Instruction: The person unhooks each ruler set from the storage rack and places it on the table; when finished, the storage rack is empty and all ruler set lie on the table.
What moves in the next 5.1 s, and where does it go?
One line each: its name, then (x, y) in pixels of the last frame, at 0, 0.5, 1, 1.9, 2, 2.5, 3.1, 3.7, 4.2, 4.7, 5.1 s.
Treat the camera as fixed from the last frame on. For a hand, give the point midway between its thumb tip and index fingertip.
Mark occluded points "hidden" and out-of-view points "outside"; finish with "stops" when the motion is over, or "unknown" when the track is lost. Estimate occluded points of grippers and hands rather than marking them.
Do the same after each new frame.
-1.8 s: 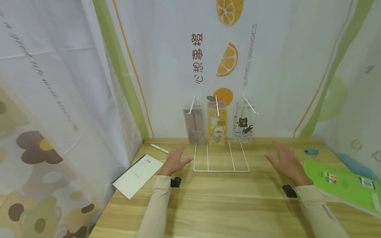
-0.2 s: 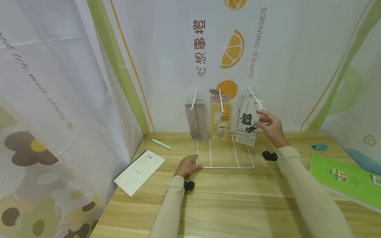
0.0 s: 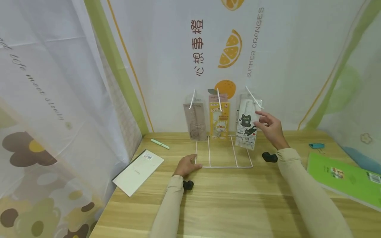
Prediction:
black cat ruler set: (248, 123) (256, 135) (266, 141) (298, 204) (297, 209) (291, 212) stops
right hand: (256, 117) (263, 126) (272, 132) (292, 185) (292, 192) (292, 199) (284, 161) (256, 114) (249, 107) (250, 108) (253, 113)

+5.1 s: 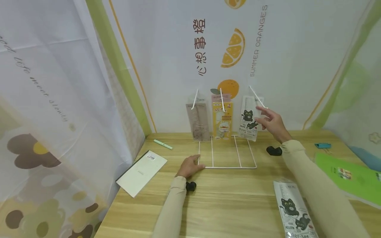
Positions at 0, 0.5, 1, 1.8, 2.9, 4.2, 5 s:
black cat ruler set: (250, 118) (255, 128) (261, 138) (266, 173) (262, 206) stops
right hand: (257, 113) (263, 121) (269, 129) (270, 159) (264, 192) (224, 119) (226, 120)

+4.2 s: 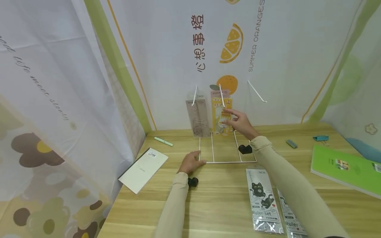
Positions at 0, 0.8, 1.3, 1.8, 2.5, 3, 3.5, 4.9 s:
yellow duck ruler set: (222, 116) (223, 121) (224, 130) (226, 138) (232, 160) (237, 193) (237, 196) (236, 197)
pink ruler set: (220, 95) (220, 95) (220, 95) (220, 95) (220, 95) (220, 95) (220, 95) (220, 109)
right hand: (224, 115) (226, 116) (228, 126) (231, 133) (236, 151) (238, 181) (238, 184) (227, 111)

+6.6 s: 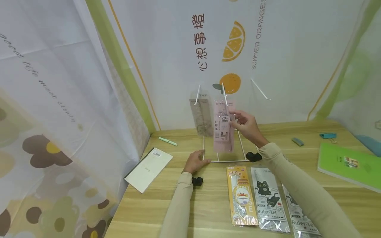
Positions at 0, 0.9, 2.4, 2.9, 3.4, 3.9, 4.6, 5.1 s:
pink ruler set: (224, 126) (227, 151) (216, 196) stops
left hand: (208, 156) (207, 156) (207, 156) (208, 156) (207, 156) (207, 156) (199, 143) (194, 119)
right hand: (230, 118) (235, 138) (228, 169) (262, 154) (260, 156) stops

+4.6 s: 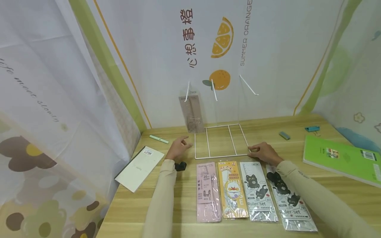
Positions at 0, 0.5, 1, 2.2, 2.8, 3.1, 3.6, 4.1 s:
translucent gray ruler set: (192, 113) (192, 113) (192, 114) (193, 125) (189, 133) (188, 134) (188, 141) (186, 177)
left hand: (190, 140) (185, 116) (187, 113) (186, 119) (182, 126) (181, 126) (181, 133) (183, 166)

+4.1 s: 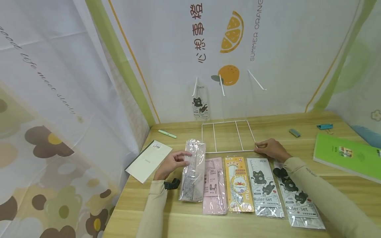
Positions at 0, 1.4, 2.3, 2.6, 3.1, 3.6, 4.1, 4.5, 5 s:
translucent gray ruler set: (193, 171) (191, 187) stops
black cat ruler set: (200, 104) (200, 104) (200, 104) (208, 97) (213, 95) (212, 100) (209, 107) (209, 112) (210, 119)
left hand: (190, 160) (186, 171) (195, 115) (196, 103) (197, 98) (196, 98) (192, 103) (191, 109) (188, 114)

